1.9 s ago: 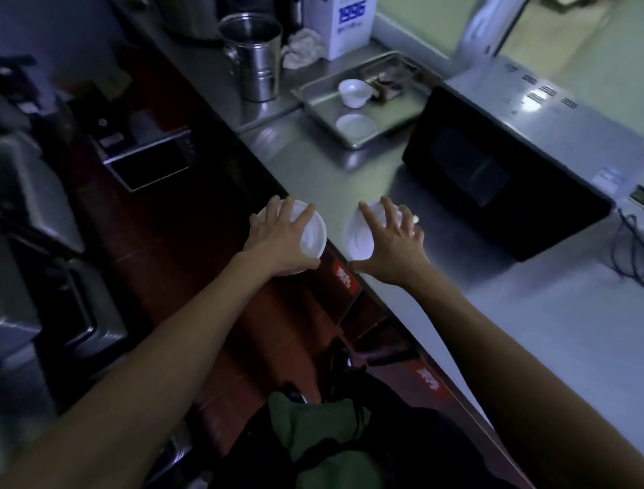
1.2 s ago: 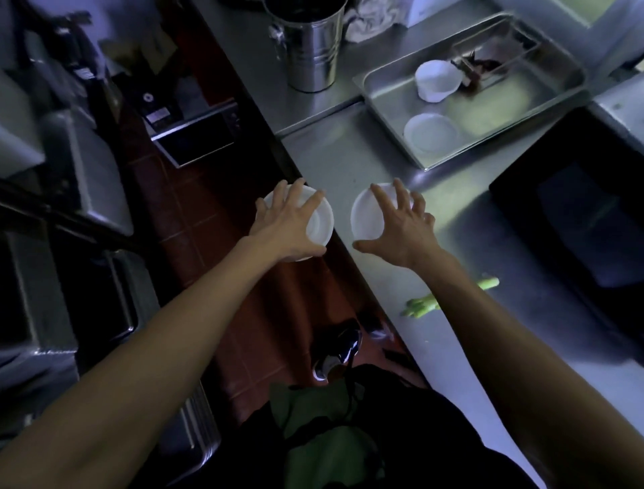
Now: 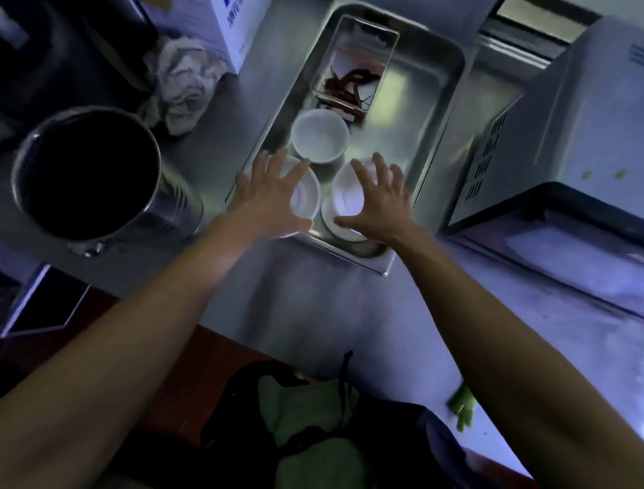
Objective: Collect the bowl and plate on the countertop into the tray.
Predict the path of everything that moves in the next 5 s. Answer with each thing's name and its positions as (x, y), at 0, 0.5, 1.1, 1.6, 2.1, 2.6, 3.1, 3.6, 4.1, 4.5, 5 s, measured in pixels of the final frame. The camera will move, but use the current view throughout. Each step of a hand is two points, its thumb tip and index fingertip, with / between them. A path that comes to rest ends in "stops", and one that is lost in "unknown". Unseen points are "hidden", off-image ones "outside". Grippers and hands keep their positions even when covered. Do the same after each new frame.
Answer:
small white plate: (284, 197) (284, 192) (332, 202) (361, 209) (359, 214) stops
small white plate: (362, 192) (351, 203) (364, 207) hidden hidden hidden hidden hidden hidden hidden hidden
left hand: (311, 226)/(305, 158) (308, 225)/(314, 165) (346, 237)/(362, 180) (367, 242)/(382, 194) (378, 234)/(384, 197) (452, 329)/(460, 289) outside outside outside outside outside
right hand: (336, 222)/(357, 161) (325, 228)/(346, 178) (384, 229)/(399, 198) (410, 273)/(429, 246) (406, 273)/(426, 246) (489, 377)/(518, 344) outside outside outside outside outside

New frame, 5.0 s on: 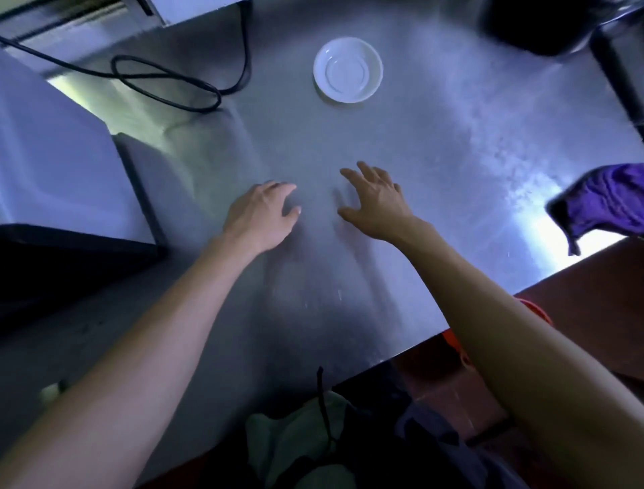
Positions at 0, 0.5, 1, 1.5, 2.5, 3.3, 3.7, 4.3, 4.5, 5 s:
small white plate: (348, 70) (348, 70) (342, 70) (306, 133) (129, 474) (104, 409) (83, 404) outside outside outside
green vegetable stalk: (50, 397) (50, 397) (50, 397) (50, 397) (50, 397) (50, 397) (57, 421) outside outside outside
left hand: (298, 206)/(291, 185) (313, 129)/(304, 113) (306, 107)/(298, 95) (263, 169)/(251, 151) outside (72, 453)/(53, 430) (58, 452)/(41, 423) outside outside outside
right hand: (342, 208)/(346, 168) (337, 121)/(343, 71) (318, 102)/(326, 42) (287, 171)/(285, 107) outside/(86, 462) (109, 455)/(78, 392) (83, 452)/(60, 386) outside outside outside

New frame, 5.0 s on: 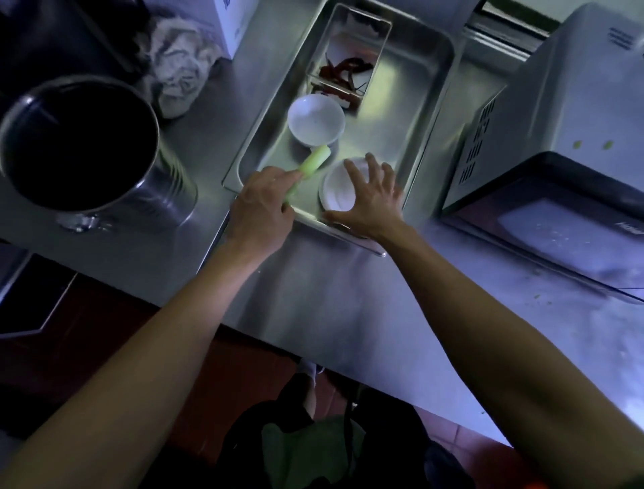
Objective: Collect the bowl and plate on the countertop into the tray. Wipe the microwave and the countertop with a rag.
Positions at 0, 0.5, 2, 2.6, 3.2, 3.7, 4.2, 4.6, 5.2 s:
green vegetable stalk: (293, 181) (302, 179) (355, 191) (351, 195) stops
left hand: (280, 204)/(299, 172) (289, 194)/(310, 164) (383, 225)/(386, 207) (616, 427)/(629, 391) outside outside outside outside outside
right hand: (324, 217)/(349, 161) (318, 213)/(343, 166) (420, 261)/(434, 230) outside outside outside outside outside outside

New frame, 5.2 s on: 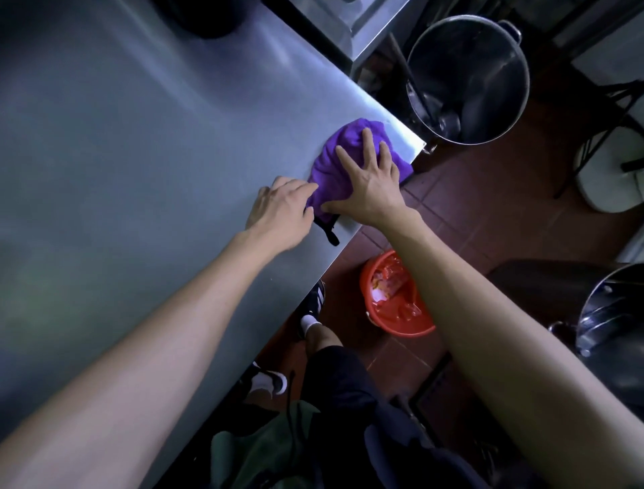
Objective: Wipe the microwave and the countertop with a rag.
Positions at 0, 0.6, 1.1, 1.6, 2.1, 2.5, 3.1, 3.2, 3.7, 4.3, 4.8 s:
purple rag: (357, 168) (297, 214) (167, 338) outside outside outside outside outside outside outside outside
left hand: (309, 205)/(313, 182) (220, 253)/(223, 236) (84, 432)/(81, 405) outside outside outside outside outside outside outside outside
right hand: (324, 208)/(341, 147) (275, 252)/(275, 219) (175, 370)/(163, 326) outside outside outside outside outside outside outside outside

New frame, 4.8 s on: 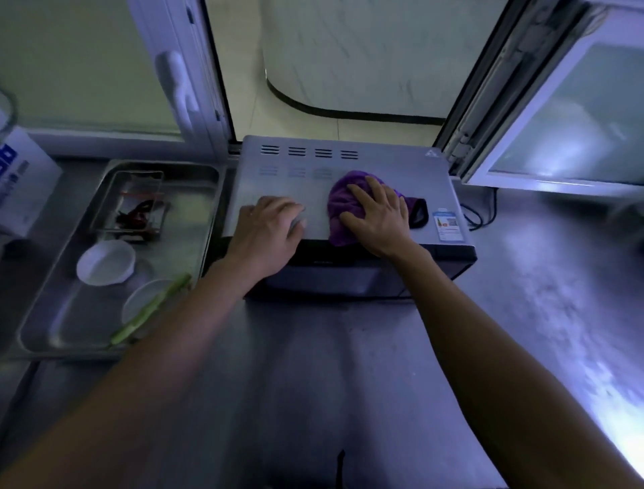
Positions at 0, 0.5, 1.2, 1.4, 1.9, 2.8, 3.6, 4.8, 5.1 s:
purple rag: (366, 207) (431, 207) (408, 166) (378, 165) (288, 158) (338, 223) (425, 223) (374, 210) (371, 235)
left hand: (300, 221)/(297, 208) (382, 211)/(379, 198) (350, 185)/(348, 174) (325, 188)/(322, 177) (231, 198)/(231, 189) (279, 222)/(277, 207) (368, 221)/(361, 209) (325, 217)/(321, 213) (320, 241)/(319, 235)
right hand: (344, 214)/(353, 186) (418, 214)/(422, 186) (386, 168)/(394, 146) (355, 168)/(364, 145) (259, 164)/(272, 141) (314, 240)/(313, 204) (403, 221)/(408, 194) (348, 212)/(352, 185) (346, 238)/(349, 209)

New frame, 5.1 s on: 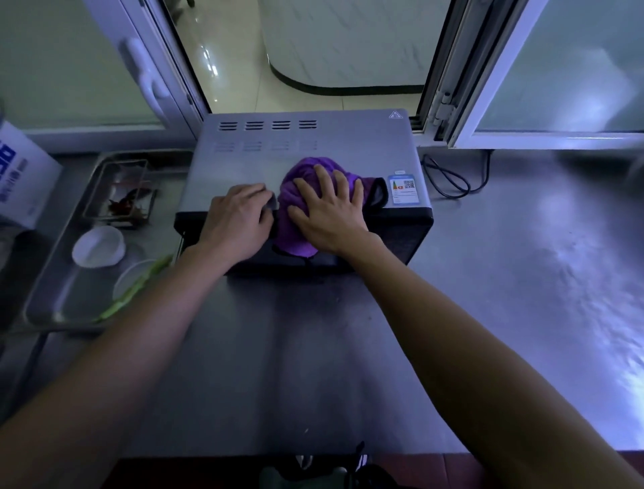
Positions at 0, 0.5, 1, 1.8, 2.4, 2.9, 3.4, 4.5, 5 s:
purple rag: (321, 203) (285, 179) (263, 179) (384, 219) (402, 220) (309, 223) (211, 246) (408, 247) (381, 258)
left hand: (265, 211)/(267, 206) (221, 190)/(224, 180) (200, 173)/(207, 165) (303, 215)/(315, 199) (323, 201)/(343, 195) (238, 193)/(259, 197) (185, 206)/(208, 205) (363, 233)/(382, 217) (324, 231)/(346, 219)
right hand: (292, 206)/(299, 177) (248, 177)/(271, 151) (229, 178)/(252, 153) (367, 213)/(406, 204) (393, 210)/(430, 225) (290, 213)/(332, 226) (198, 237)/(237, 246) (415, 237)/(433, 254) (375, 250)/(391, 265)

